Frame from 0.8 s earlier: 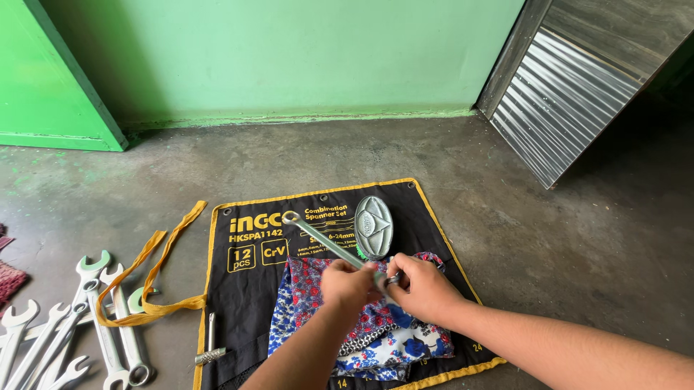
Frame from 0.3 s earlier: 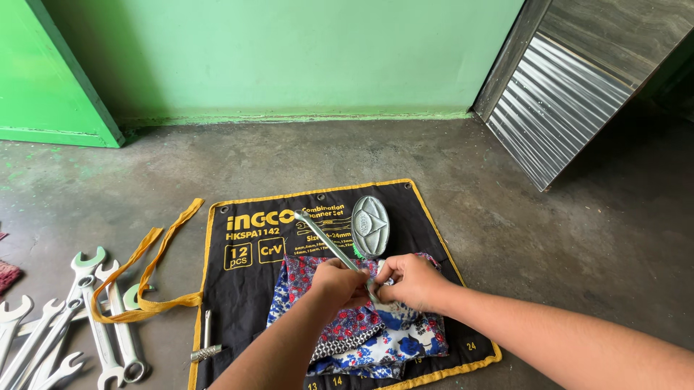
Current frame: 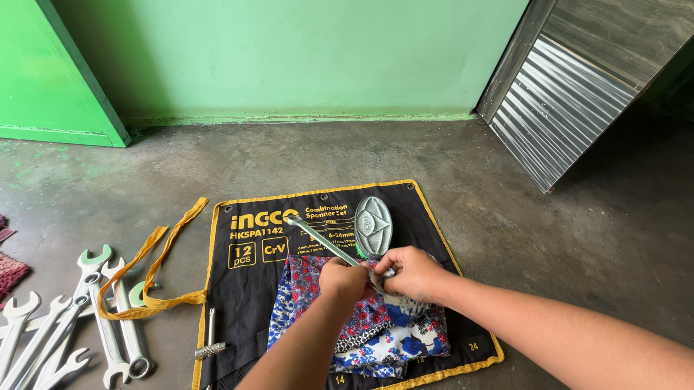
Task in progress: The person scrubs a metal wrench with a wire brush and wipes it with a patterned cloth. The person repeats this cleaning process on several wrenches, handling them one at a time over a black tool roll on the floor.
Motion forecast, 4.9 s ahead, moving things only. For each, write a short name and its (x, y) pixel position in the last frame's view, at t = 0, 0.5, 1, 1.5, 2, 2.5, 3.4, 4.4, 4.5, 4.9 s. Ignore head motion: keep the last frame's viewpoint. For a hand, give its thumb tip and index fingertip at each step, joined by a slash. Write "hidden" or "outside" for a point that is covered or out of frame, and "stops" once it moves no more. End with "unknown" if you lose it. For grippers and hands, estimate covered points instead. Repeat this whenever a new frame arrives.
silver combination wrench: (337, 251) (339, 252) (339, 240) (344, 249) (356, 270) (339, 290) (352, 295) (342, 298) (333, 297) (339, 295)
floral patterned cloth: (361, 317) (360, 315) (361, 317) (362, 314) (365, 313) (364, 308) (364, 309) (368, 308) (361, 305) (370, 302)
left hand: (368, 264)/(364, 267) (367, 266)/(360, 267) (359, 262)/(349, 258) (364, 266)/(361, 265) (356, 302)/(360, 281) (313, 309)/(328, 300) (326, 312)/(331, 300) (315, 312)/(316, 301) (313, 305)/(317, 298) (321, 312)/(321, 298)
right hand: (384, 289)/(376, 277) (385, 288)/(383, 279) (372, 286)/(367, 274) (377, 287)/(384, 290) (398, 263)/(392, 263) (378, 261)/(382, 242) (392, 257)/(397, 257) (374, 270)/(376, 270) (353, 295)/(358, 288) (357, 305)/(363, 283)

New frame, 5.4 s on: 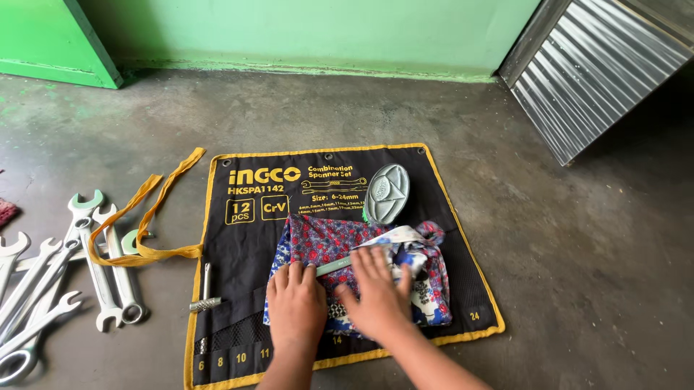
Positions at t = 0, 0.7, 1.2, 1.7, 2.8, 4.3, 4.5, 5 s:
left hand: (316, 282)/(310, 268) (321, 274)/(309, 268) (323, 272)/(314, 263) (305, 268)/(305, 259) (303, 271)/(305, 265) (332, 275)/(319, 263) (351, 258)/(323, 260) (348, 273)/(332, 266)
right hand: (342, 287)/(360, 252) (340, 261)/(372, 237) (342, 272)/(366, 238) (347, 282)/(357, 243) (346, 285)/(361, 245) (389, 249)/(387, 242) (391, 254)/(387, 243) (386, 256)/(393, 248)

